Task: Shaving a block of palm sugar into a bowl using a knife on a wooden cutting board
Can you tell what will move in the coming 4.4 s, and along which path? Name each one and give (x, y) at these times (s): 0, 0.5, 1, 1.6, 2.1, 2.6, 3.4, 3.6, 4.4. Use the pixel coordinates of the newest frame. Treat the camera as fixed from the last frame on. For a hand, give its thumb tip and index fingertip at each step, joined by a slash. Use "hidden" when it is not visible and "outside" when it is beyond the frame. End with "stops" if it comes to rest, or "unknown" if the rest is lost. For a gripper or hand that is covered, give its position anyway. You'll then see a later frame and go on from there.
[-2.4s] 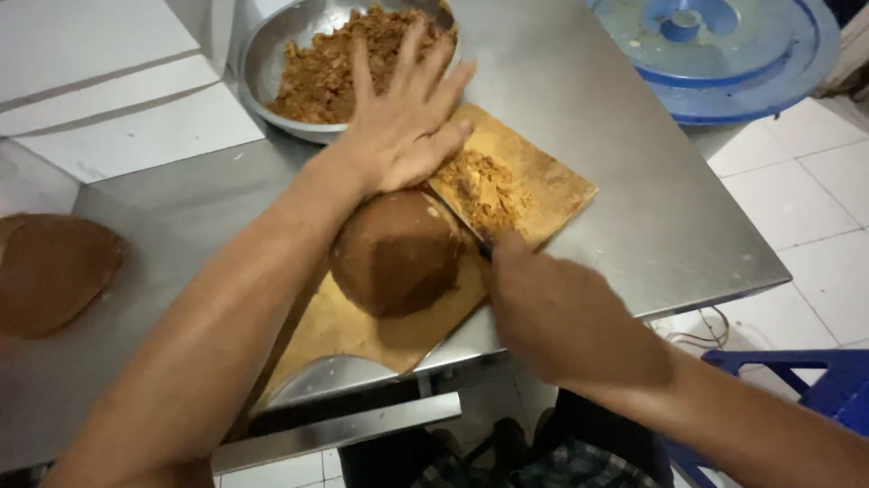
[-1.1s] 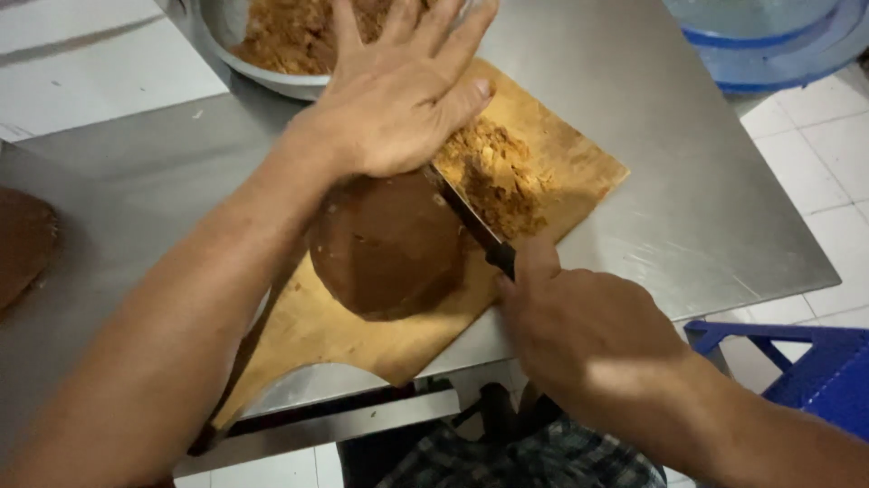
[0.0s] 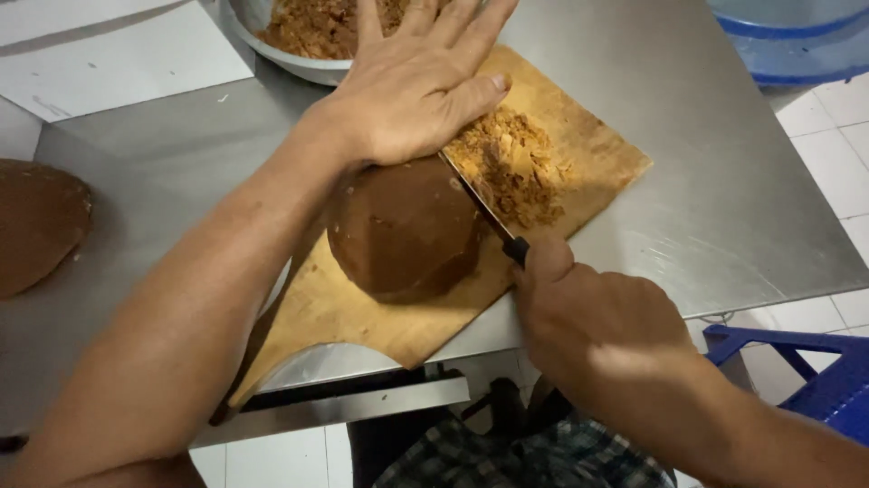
black-handled knife: (505, 236) (504, 226) (504, 231) (539, 209) (530, 208) (502, 187) (491, 210) (505, 190) (486, 195)
dome-shaped palm sugar block: (405, 228) (405, 228) (405, 228) (405, 228) (404, 221) (360, 222) (355, 247) stops
left hand: (516, 76)/outside (503, 72)/outside (503, 74)/(505, 3) (482, 81)/(480, 22) (454, 289)/(416, 126) (398, 286)/(367, 149) (405, 207)/(403, 134) (409, 173)/(405, 118) (421, 122)/(441, 100)
right hand: (544, 289)/(548, 298) (571, 294)/(559, 295) (558, 283)/(550, 295) (541, 230)/(584, 270) (564, 248)/(520, 178) (594, 285)/(519, 177) (522, 250)/(479, 174) (542, 245)/(500, 149) (535, 258)/(496, 173)

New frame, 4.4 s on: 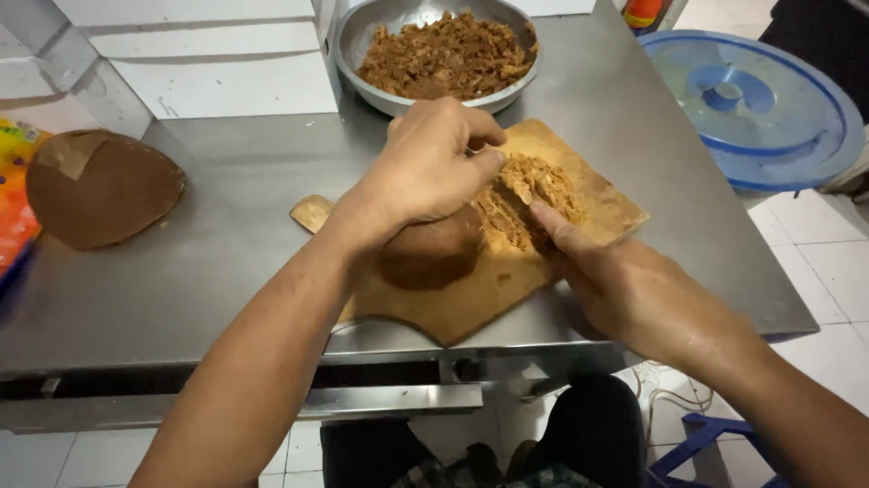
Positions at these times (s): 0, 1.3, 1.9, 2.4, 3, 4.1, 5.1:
black-handled knife: (530, 217) (502, 220) (521, 212) (526, 217) (551, 193) (561, 185) (539, 211)
left hand: (494, 154)/(505, 143) (478, 164)/(447, 181) (503, 153)/(452, 172) (502, 109)/(493, 171) (502, 96)/(462, 153) (496, 86)/(446, 139) (490, 82)/(489, 155)
right hand: (563, 272)/(535, 204) (553, 285)/(505, 203) (544, 252)/(520, 194) (550, 250)/(524, 192) (578, 245)/(559, 176) (590, 232)/(570, 169) (572, 256)/(547, 194)

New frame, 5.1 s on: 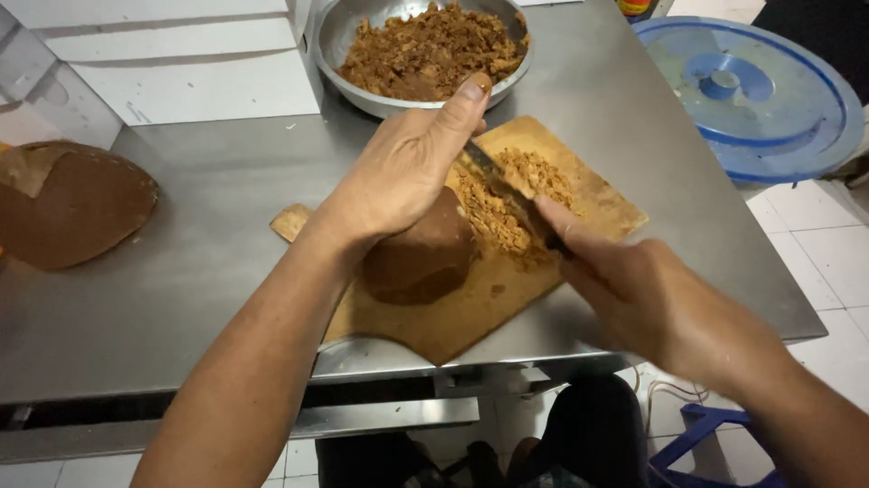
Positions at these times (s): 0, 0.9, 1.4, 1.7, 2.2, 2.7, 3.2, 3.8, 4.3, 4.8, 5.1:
black-handled knife: (532, 217) (510, 226) (522, 220) (521, 209) (534, 199) (532, 201) (532, 210) (558, 206) (561, 204) (546, 202) (575, 177)
left hand: (475, 86)/(478, 161) (468, 79)/(484, 130) (465, 81)/(479, 130) (469, 76)/(483, 125) (351, 36)/(430, 63) (355, 40)/(440, 78) (359, 44)/(440, 87) (367, 47)/(442, 89) (371, 50)/(445, 97) stops
right hand: (568, 265)/(540, 199) (536, 262)/(507, 200) (547, 261)/(513, 190) (584, 278)/(529, 195) (578, 253)/(538, 185) (566, 246)/(532, 189) (573, 257)/(537, 196) (597, 246)/(564, 190) (592, 251)/(561, 184) (571, 237)/(538, 181) (612, 226)/(584, 179)

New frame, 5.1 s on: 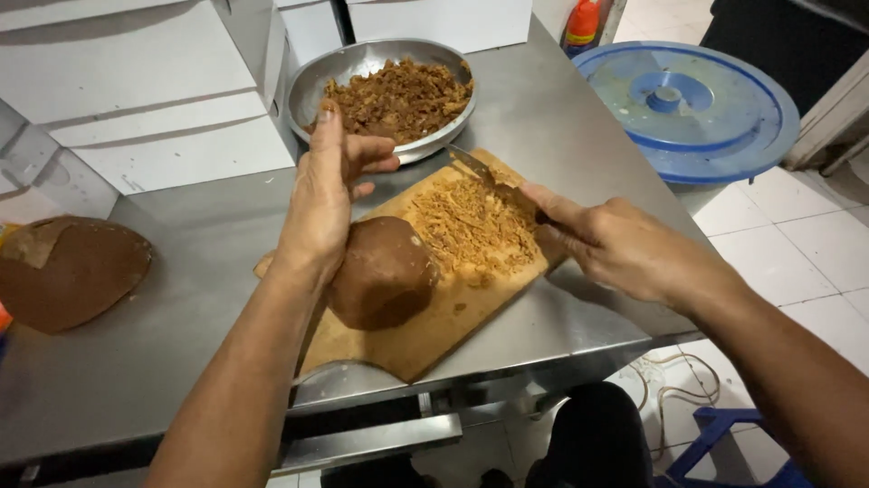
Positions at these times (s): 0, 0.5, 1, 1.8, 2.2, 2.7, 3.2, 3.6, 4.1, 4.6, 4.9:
black-handled knife: (516, 199) (507, 216) (494, 223) (492, 148) (448, 104) (465, 113) (531, 135) (551, 158) (583, 188) (609, 199) (627, 191)
wooden cutting board: (424, 274) (424, 274) (424, 274) (433, 270) (435, 276) (441, 294) (361, 225) (377, 163) (380, 153) (382, 156) (352, 162)
dome-shaped palm sugar block: (380, 272) (380, 272) (380, 272) (376, 279) (376, 284) (365, 320) (273, 263) (325, 171) (335, 159) (337, 163) (302, 175)
metal bowl of shaved sugar: (382, 102) (382, 102) (382, 102) (382, 102) (382, 102) (382, 102) (440, 106) (470, 139) (487, 139) (496, 148) (499, 148)
left hand: (321, 114)/(394, 142) (326, 120)/(394, 140) (126, 211)/(124, 147) (308, 387)/(302, 326) (311, 380)/(303, 348) (305, 434)/(288, 407) (281, 392)/(260, 382) (316, 288)/(294, 290) (325, 277)/(300, 276) (320, 285)/(293, 274) (306, 296)/(290, 303)
right hand: (551, 238)/(527, 199) (543, 247)/(508, 201) (535, 267)/(495, 216) (526, 187)/(522, 197) (459, 105)/(454, 119) (479, 117)/(491, 144) (535, 132)/(566, 163) (569, 161)/(586, 197) (595, 187)/(635, 224) (627, 201)/(671, 239) (654, 190)/(691, 233)

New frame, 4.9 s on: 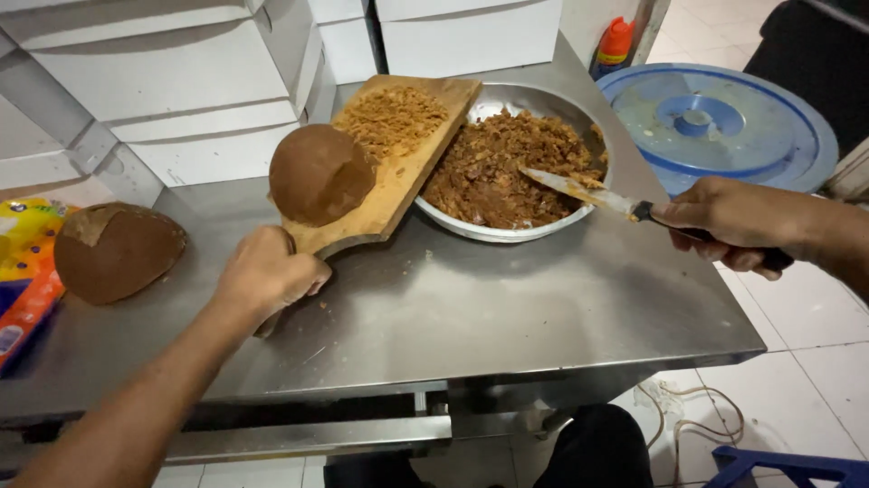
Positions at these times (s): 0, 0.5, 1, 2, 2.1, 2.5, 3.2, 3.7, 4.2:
black-handled knife: (631, 209) (609, 227) (651, 246) (673, 207) (653, 219) (596, 258) (621, 208) (598, 241) (564, 227)
wooden cutting board: (369, 165) (419, 166) (433, 173) (428, 180) (429, 181) (442, 212) (437, 220) stops
dome-shaped palm sugar block: (322, 174) (376, 165) (386, 172) (378, 181) (379, 184) (385, 212) (384, 220) (371, 219) (378, 226)
metal bowl of shaved sugar: (508, 160) (521, 159) (538, 167) stops
left hand: (316, 284)/(301, 289) (339, 270)/(321, 274) (341, 268)/(335, 260) (333, 277)/(329, 268) (327, 288)/(327, 276) (328, 316)/(317, 300) (310, 321)/(307, 300) (316, 318)/(294, 305) (327, 331)/(300, 296)
right hand: (658, 209)/(692, 253) (627, 229)/(662, 270) (672, 247)/(716, 293) (706, 231)/(732, 254) (679, 248)/(713, 255) (623, 289)/(669, 297) (643, 235)/(672, 254) (618, 258)/(646, 271) (578, 262)/(609, 270)

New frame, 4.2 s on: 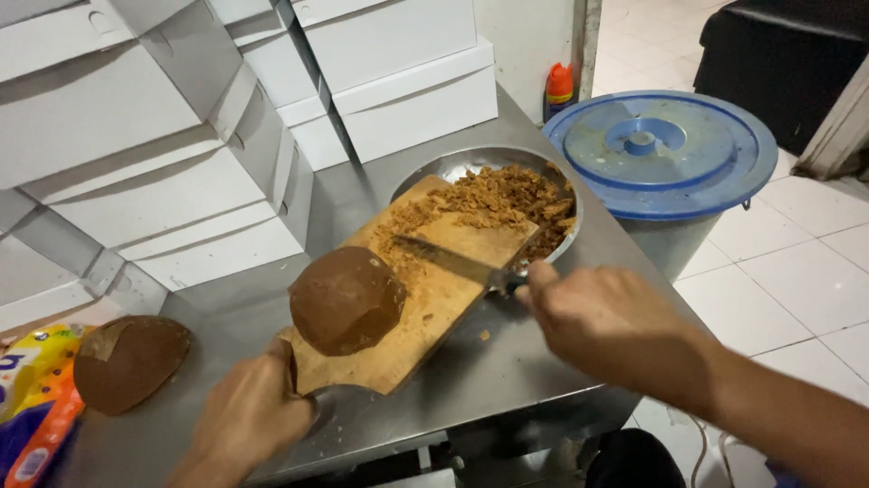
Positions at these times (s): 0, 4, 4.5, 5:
black-handled knife: (496, 278) (435, 183) stops
wooden cutting board: (402, 285) hidden hidden (383, 374)
dome-shaped palm sugar block: (346, 301) hidden hidden (322, 408)
right hand: (520, 304)/(552, 305) (509, 269)/(484, 270) (492, 325)/(472, 317) (488, 215)/(461, 192)

